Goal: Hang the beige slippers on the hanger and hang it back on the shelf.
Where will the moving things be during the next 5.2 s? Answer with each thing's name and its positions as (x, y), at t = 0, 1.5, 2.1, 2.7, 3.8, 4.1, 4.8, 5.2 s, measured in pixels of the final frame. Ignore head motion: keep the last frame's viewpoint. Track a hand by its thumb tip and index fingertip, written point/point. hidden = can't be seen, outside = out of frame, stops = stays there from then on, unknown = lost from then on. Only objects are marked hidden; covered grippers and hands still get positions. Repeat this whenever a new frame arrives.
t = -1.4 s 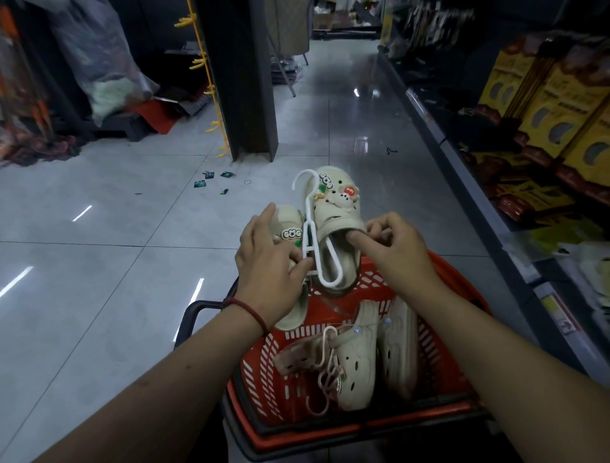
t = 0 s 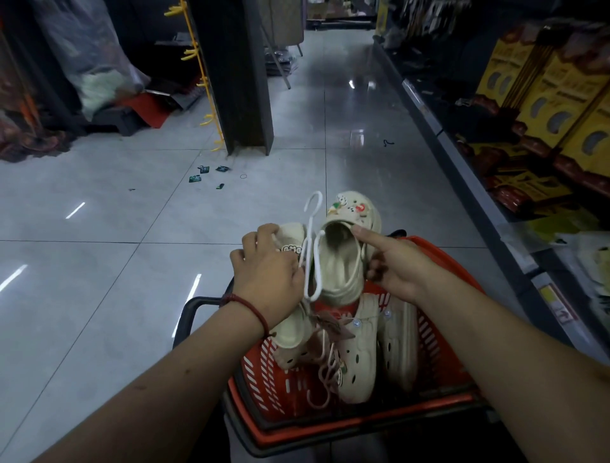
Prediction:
beige slipper with charms: (292, 282) (252, 264) (334, 259) (307, 298) hidden hidden hidden hidden
beige slipper with charms: (345, 246) (324, 262) (380, 283) (368, 286) hidden hidden hidden hidden
white plastic shoe hanger: (311, 248) (305, 236) (351, 266) (338, 273) hidden hidden hidden hidden
left hand: (297, 265)/(293, 275) (292, 255)/(283, 251) (339, 274)/(324, 275) (325, 239)/(329, 249) unknown
right hand: (350, 230)/(352, 245) (344, 236)/(363, 202) (357, 213)/(353, 232) (339, 235)/(349, 256) unknown

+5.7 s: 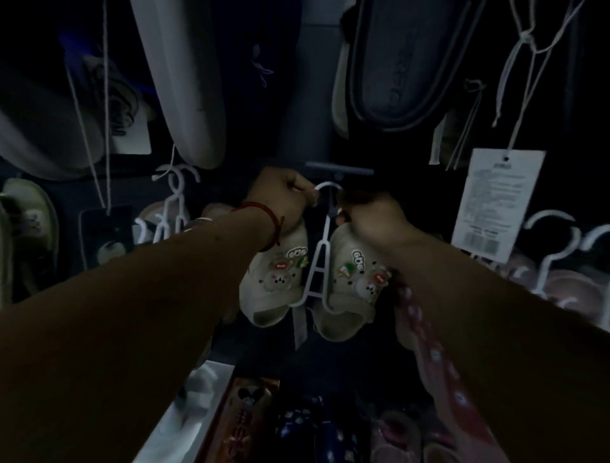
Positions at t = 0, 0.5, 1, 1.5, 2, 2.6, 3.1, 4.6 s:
beige slipper with charms: (274, 277) (280, 265) (282, 280) (244, 375) hidden hidden hidden hidden
beige slipper with charms: (353, 282) (347, 268) (362, 290) (402, 394) hidden hidden hidden hidden
left hand: (308, 200)/(314, 198) (308, 195)/(311, 195) (258, 282)/(247, 248) unknown
right hand: (340, 197)/(334, 205) (343, 196)/(339, 209) (325, 258)/(352, 236) outside unknown

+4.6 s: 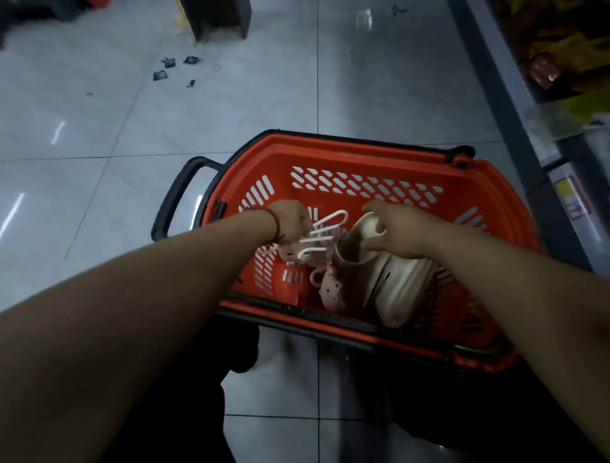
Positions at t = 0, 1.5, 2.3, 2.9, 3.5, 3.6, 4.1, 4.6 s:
beige slipper with charms: (404, 286) (404, 286) (404, 286) (404, 286) (404, 286) (404, 286) (404, 286) (432, 275)
beige slipper with charms: (351, 258) (357, 266) (358, 251) (363, 261) stops
white plastic shoe hanger: (319, 237) hidden hidden (337, 189) (370, 191) (377, 179) (403, 190) (406, 184)
pale pink shoe hanger: (319, 272) (347, 200) hidden hidden hidden hidden hidden hidden
left hand: (302, 229)/(304, 238) (351, 220)/(354, 207) (313, 242)/(324, 234) (299, 190)/(312, 200) (334, 205)/(337, 219) (344, 196)/(351, 207) (382, 292)/(369, 287) (427, 288)/(404, 244)
right hand: (360, 246)/(362, 207) (378, 221)/(380, 199) (378, 243)/(372, 221) (394, 211)/(379, 208) (376, 186)/(373, 198) (384, 191)/(379, 196) (414, 196)/(416, 199) (417, 194)/(417, 194)

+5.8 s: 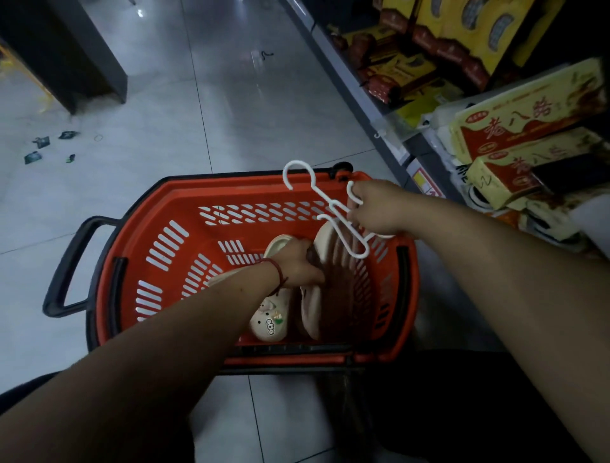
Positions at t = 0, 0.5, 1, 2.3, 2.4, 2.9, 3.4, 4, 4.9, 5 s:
beige slipper with charms: (329, 282) (221, 259) (149, 272) (185, 277) (182, 278) (177, 299) (162, 296) (136, 266) (113, 245) (111, 250)
white plastic shoe hanger: (335, 210) (286, 186) (208, 208) (204, 206) (201, 207) (182, 219) (195, 197) (200, 224) (158, 200) (149, 211)
left hand: (322, 280)/(313, 264) (218, 279)/(219, 224) (155, 272)/(153, 247) (159, 241)/(164, 228) (154, 241)/(158, 276) (188, 262)/(174, 268) (149, 244)/(138, 245) (141, 227)/(122, 232) (147, 201)/(111, 174) (130, 190)/(106, 162)
right hand: (349, 211)/(355, 211) (291, 183)/(291, 186) (216, 207)/(222, 213) (220, 246)/(221, 231) (219, 246)/(217, 232) (207, 258)/(206, 239) (175, 202)/(192, 209) (186, 200)/(205, 235) (145, 162)/(190, 202) (137, 172)/(184, 210)

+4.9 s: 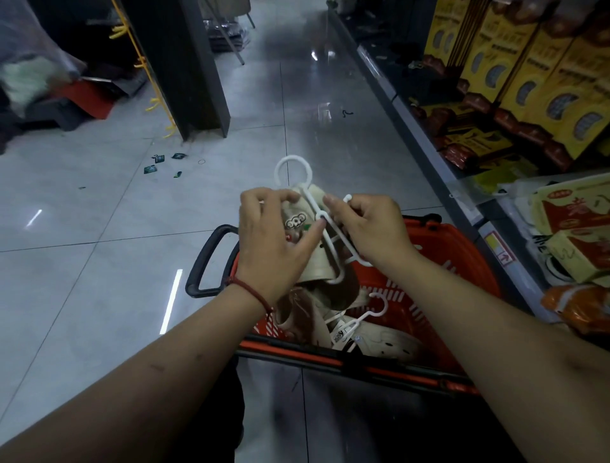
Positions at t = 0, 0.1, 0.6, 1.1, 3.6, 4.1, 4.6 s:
beige slipper with charms: (313, 246) (307, 249) (256, 253) (251, 272) (275, 274) (267, 278) (260, 290)
beige slipper with charms: (305, 318) (305, 318) (305, 318) (292, 318) hidden (329, 311) (324, 286)
white plastic shoe hanger: (322, 221) (316, 227) (272, 224) (268, 238) (292, 242) (287, 243) (280, 259)
left hand: (323, 220)/(298, 198) (314, 212)/(295, 190) (264, 188)/(258, 206) (272, 196)/(258, 203) (293, 205)/(280, 213) (289, 205)/(277, 213) (287, 218)/(275, 224)
right hand: (327, 194)/(339, 226) (319, 200)/(335, 231) (322, 207)/(317, 238) (305, 302)/(301, 296) unknown

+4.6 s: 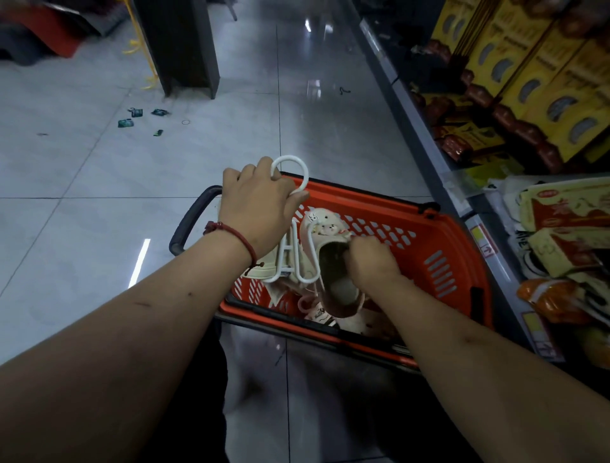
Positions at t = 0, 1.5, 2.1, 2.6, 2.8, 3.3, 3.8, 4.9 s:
beige slipper with charms: (267, 260) (289, 254) (280, 254) (245, 238) (247, 244) (275, 256) (313, 245) outside
beige slipper with charms: (332, 262) (359, 200) (341, 208) (309, 204) (312, 213) (342, 247) (400, 254) hidden
white plastic shoe hanger: (291, 229) (316, 227) (302, 224) (264, 210) (270, 215) (304, 236) (342, 229) hidden
left hand: (304, 185)/(287, 191) (327, 179)/(309, 198) (303, 174)/(288, 196) (259, 153)/(246, 186) (274, 163)/(256, 191) (317, 197)/(311, 203) (331, 186)/(327, 181) unknown
right hand: (351, 255)/(352, 253) (368, 185)/(377, 187) (349, 202)/(349, 193) (336, 223)/(328, 202) (340, 233)/(337, 220) (317, 186)/(315, 192) (353, 177)/(358, 200) unknown

